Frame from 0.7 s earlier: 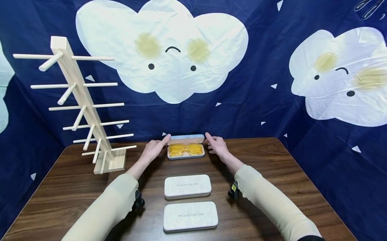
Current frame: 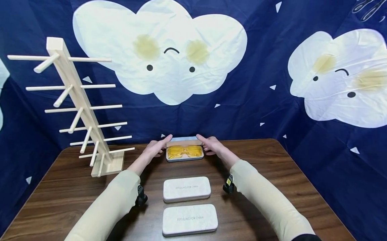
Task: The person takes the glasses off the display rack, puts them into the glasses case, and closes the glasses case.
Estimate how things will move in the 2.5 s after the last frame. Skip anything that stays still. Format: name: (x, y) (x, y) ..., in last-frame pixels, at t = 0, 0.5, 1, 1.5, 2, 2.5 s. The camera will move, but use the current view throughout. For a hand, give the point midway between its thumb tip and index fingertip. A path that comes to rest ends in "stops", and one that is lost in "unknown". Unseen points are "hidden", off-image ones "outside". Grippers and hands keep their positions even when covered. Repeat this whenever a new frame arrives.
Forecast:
left hand: (164, 143) (163, 144) (164, 144) (164, 148) (163, 148) (162, 153)
right hand: (194, 142) (194, 144) (194, 145) (194, 147) (194, 149) (194, 155)

